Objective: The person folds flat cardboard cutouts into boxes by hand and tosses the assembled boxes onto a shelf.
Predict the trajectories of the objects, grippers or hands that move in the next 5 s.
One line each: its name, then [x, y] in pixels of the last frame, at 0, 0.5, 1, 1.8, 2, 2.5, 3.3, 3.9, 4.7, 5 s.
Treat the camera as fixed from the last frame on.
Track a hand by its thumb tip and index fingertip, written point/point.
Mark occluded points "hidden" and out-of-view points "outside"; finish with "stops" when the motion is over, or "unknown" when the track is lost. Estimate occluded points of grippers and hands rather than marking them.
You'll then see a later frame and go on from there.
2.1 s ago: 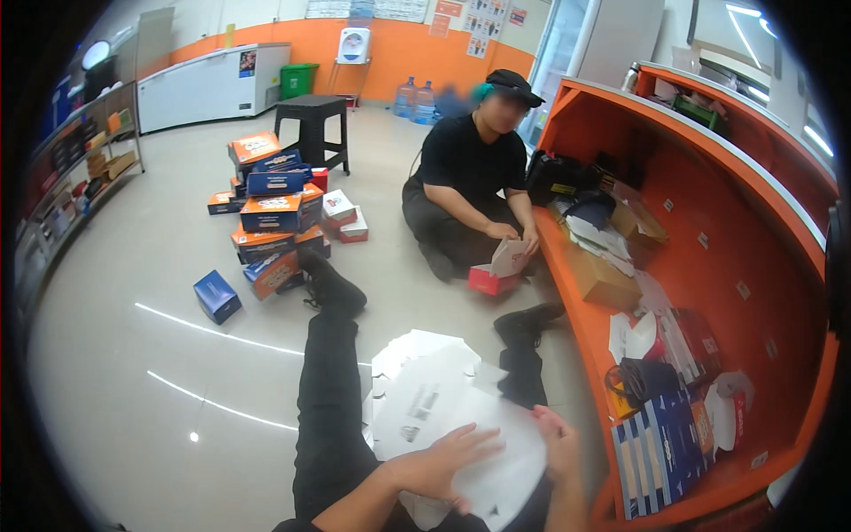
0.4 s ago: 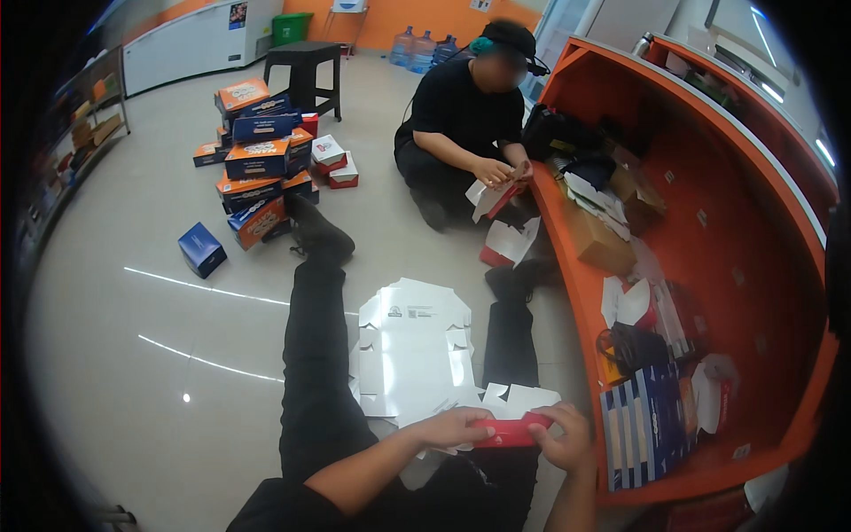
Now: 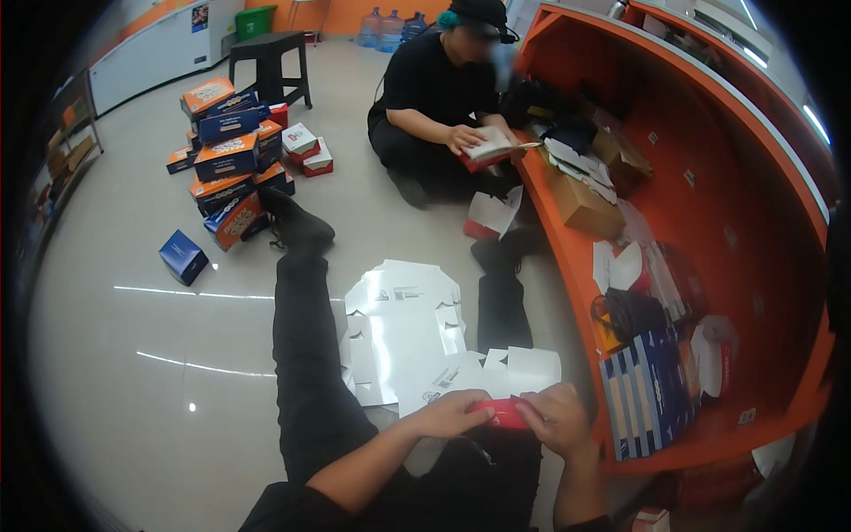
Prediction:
red and white cardboard box: [495, 399] [491, 390] [485, 395] [483, 394] [475, 387] [484, 378] [480, 372] [485, 377] [483, 350] [475, 358]
left hand: [494, 407]/[490, 412] [491, 413]/[488, 410] [477, 405]/[475, 402] [457, 397]/[459, 386] [459, 407]/[466, 395] [462, 417]/[467, 393] [466, 411]/[468, 389] [469, 411]/[483, 374] [449, 388]/[443, 347] [457, 405]/[454, 352]
right hand: [521, 405]/[525, 395] [518, 413]/[519, 403] [505, 413]/[504, 402] [510, 413]/[504, 402] [494, 416]/[487, 406] [477, 414]/[473, 408] [478, 413]/[474, 407] [484, 403]/[481, 387] [576, 348]/[561, 333] [527, 366]/[526, 359]

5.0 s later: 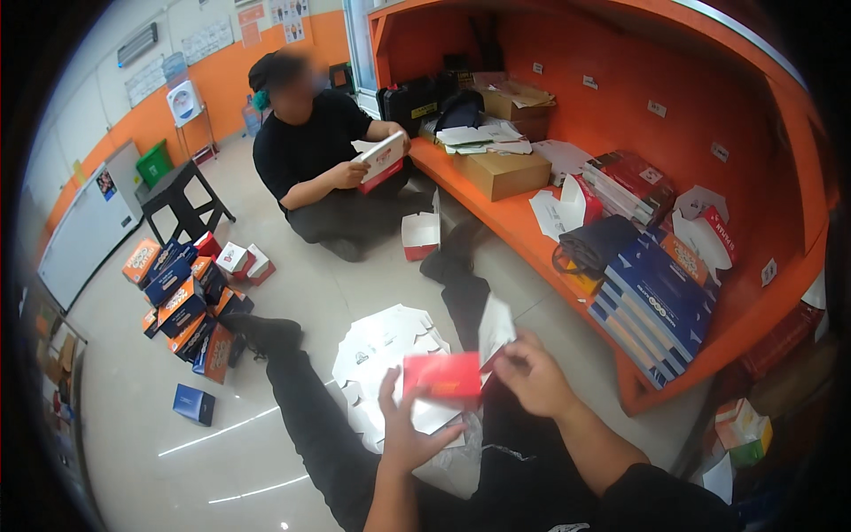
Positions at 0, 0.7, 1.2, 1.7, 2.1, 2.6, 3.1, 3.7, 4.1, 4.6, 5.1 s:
red and white cardboard box: [452, 372] [465, 394] [467, 406] [495, 368] [726, 209] [712, 245] stops
red and white cardboard box: [383, 366] [383, 366] [383, 366] [383, 366] [398, 376] [396, 381] [399, 377] [398, 376] [381, 386] [402, 390] [412, 393]
left hand: [459, 421]/[424, 380] [470, 426]/[449, 401] [467, 429]/[454, 406] [448, 420]/[417, 389] [390, 407]/[351, 395] [397, 412]/[355, 413] [397, 409]/[379, 403] [413, 404]/[396, 405] [396, 378]/[398, 373] [402, 394]/[401, 371] [421, 402]/[414, 373]
right hand: [496, 359]/[496, 352] [473, 386]/[479, 368] [477, 398]/[472, 386] [525, 388]/[521, 348] [549, 324]/[560, 297] [446, 387]/[456, 371] [443, 377]/[446, 379] [438, 378]/[437, 377] [424, 412]/[409, 394] [452, 433]/[437, 415] [455, 428]/[441, 410]

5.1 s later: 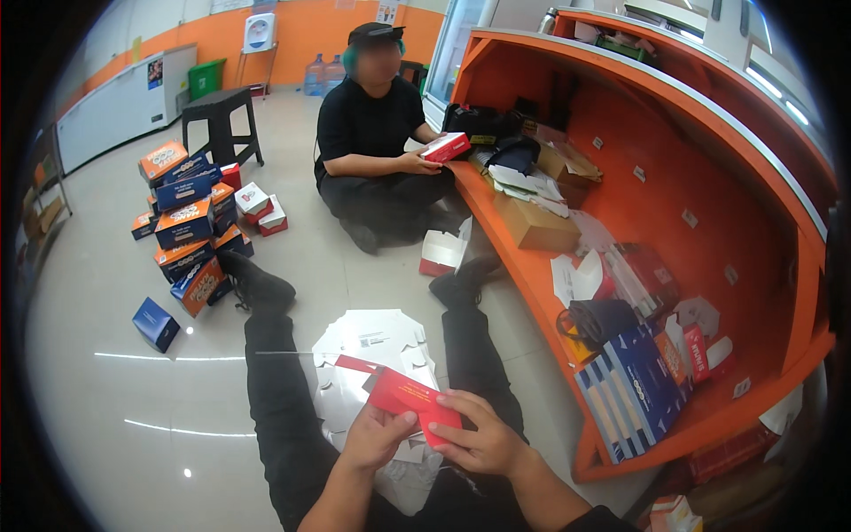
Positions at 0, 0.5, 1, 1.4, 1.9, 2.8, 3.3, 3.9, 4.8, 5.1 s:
red and white cardboard box: [407, 399] [411, 399] [415, 394] [409, 390] [405, 399] [451, 444] [444, 435] [449, 438] [455, 438] [446, 434]
left hand: [411, 410]/[411, 381] [419, 415]/[420, 391] [421, 417]/[424, 391] [431, 420]/[422, 388] [438, 490]/[465, 432] [451, 439]/[457, 427] [439, 435]/[450, 419] [441, 429]/[449, 414] [450, 435]/[456, 416] [444, 437]/[448, 418]
right hand: [437, 445]/[432, 423] [433, 443]/[433, 422] [434, 439]/[435, 421] [431, 425]/[434, 408] [479, 391]/[475, 375] [466, 445]/[468, 428] [457, 449]/[459, 437] [466, 435]/[469, 425] stops

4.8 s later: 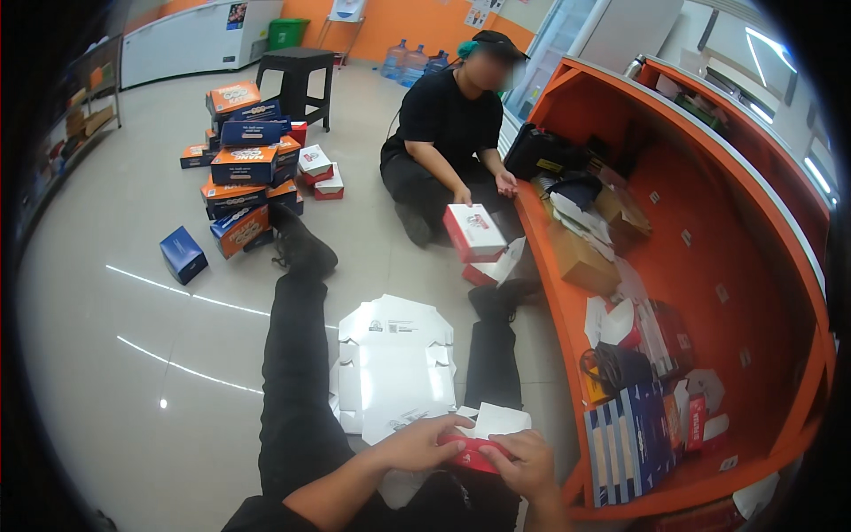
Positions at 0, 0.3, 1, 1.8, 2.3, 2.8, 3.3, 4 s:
red and white cardboard box: [468, 444] [459, 439] [455, 431] [467, 407] [478, 388] [464, 380] [435, 421] [442, 416]
left hand: [464, 440]/[472, 424] [458, 440]/[466, 423] [443, 439]/[446, 431] [448, 438]/[469, 423] [453, 414]/[435, 373] [441, 412]/[437, 377] [451, 453]/[450, 414] [454, 447]/[454, 419]
right hand: [482, 450]/[490, 435] [477, 448]/[484, 436] [479, 448]/[479, 438] [469, 447]/[469, 432] [567, 412]/[595, 392] [568, 387]/[552, 373] [488, 419]/[488, 408] [473, 418]/[491, 403]

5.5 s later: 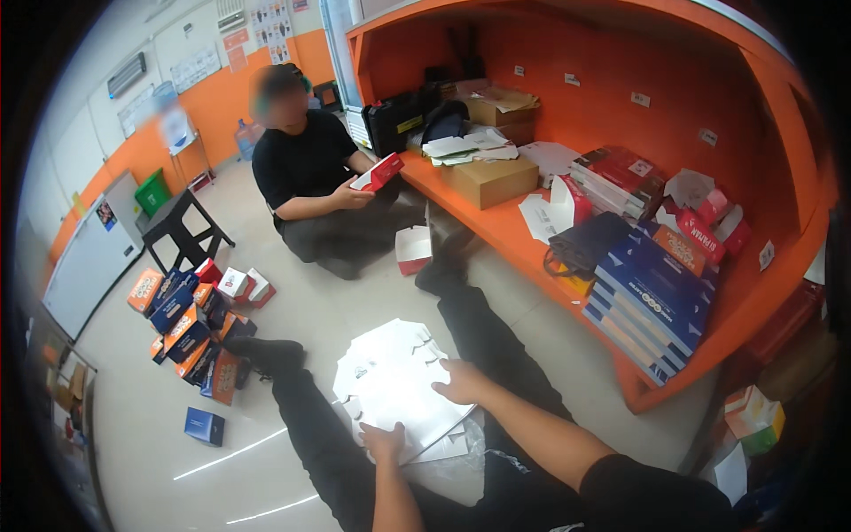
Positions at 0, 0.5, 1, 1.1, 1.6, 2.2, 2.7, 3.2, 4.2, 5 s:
red and white cardboard box: [402, 387] [392, 392] [395, 390] [393, 392] [398, 390] [360, 402] [368, 405] [369, 406] [407, 408] [412, 411]
left hand: [402, 421]/[359, 422] [385, 424]/[348, 421] [409, 422]/[378, 411] [413, 423]/[384, 417] [399, 406]/[375, 401] [351, 407]/[347, 392] [386, 412]/[369, 391] [402, 410]/[387, 394] [446, 461]/[444, 422] [420, 411]/[421, 399]
right hand: [437, 383]/[443, 355] [439, 390]/[442, 373] [425, 404]/[426, 390] [420, 412]/[422, 396] [439, 377]/[437, 373] [425, 417]/[405, 403] [421, 417]/[402, 409] [427, 410]/[410, 407] [453, 333]/[445, 348] [425, 392]/[426, 381]

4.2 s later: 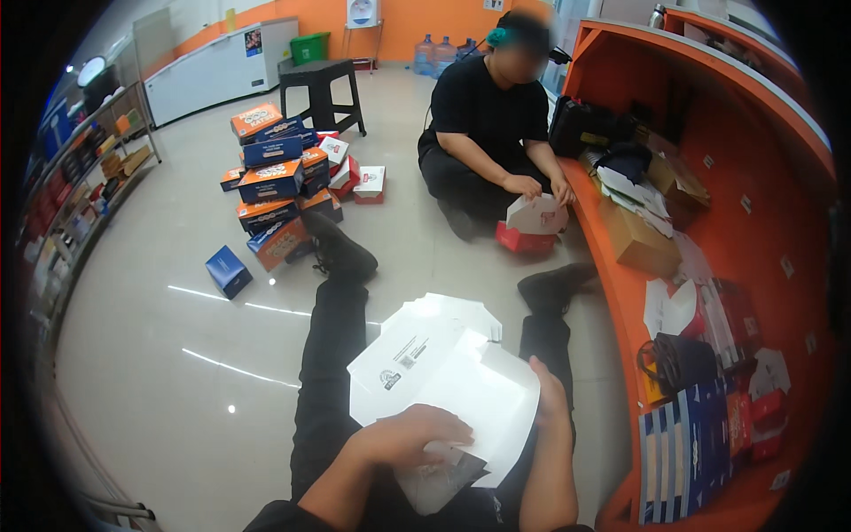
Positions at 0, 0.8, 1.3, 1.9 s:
left hand: [444, 466]/[472, 432] [455, 404]/[461, 392] [451, 400]/[455, 386] [441, 402]/[440, 380]
right hand: [533, 354]/[514, 362] [477, 394]/[486, 384] [476, 394]/[481, 387] [488, 390]/[492, 387]

